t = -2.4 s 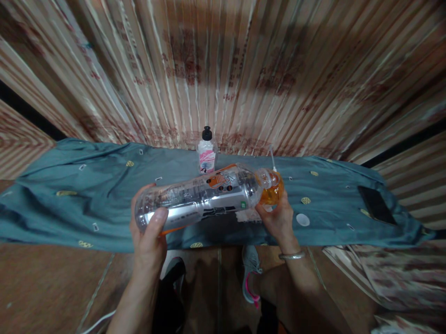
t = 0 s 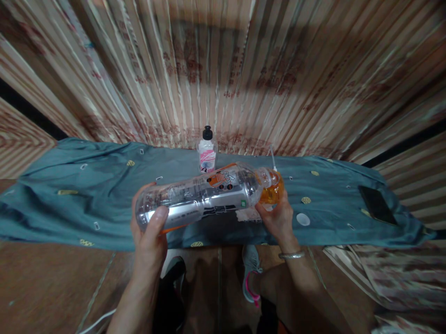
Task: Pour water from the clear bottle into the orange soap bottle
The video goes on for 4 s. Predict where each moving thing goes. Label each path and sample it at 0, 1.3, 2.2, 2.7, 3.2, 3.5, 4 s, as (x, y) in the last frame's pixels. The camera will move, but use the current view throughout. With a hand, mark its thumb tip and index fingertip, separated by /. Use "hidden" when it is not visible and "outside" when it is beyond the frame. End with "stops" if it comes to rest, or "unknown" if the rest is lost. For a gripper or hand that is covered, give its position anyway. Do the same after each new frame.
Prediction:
left hand: (166, 204)/(153, 188) (165, 204)/(155, 188) (165, 204)/(155, 190) (166, 203)/(157, 189) (163, 203)/(154, 189) (163, 202)/(154, 188) (167, 202)/(163, 190)

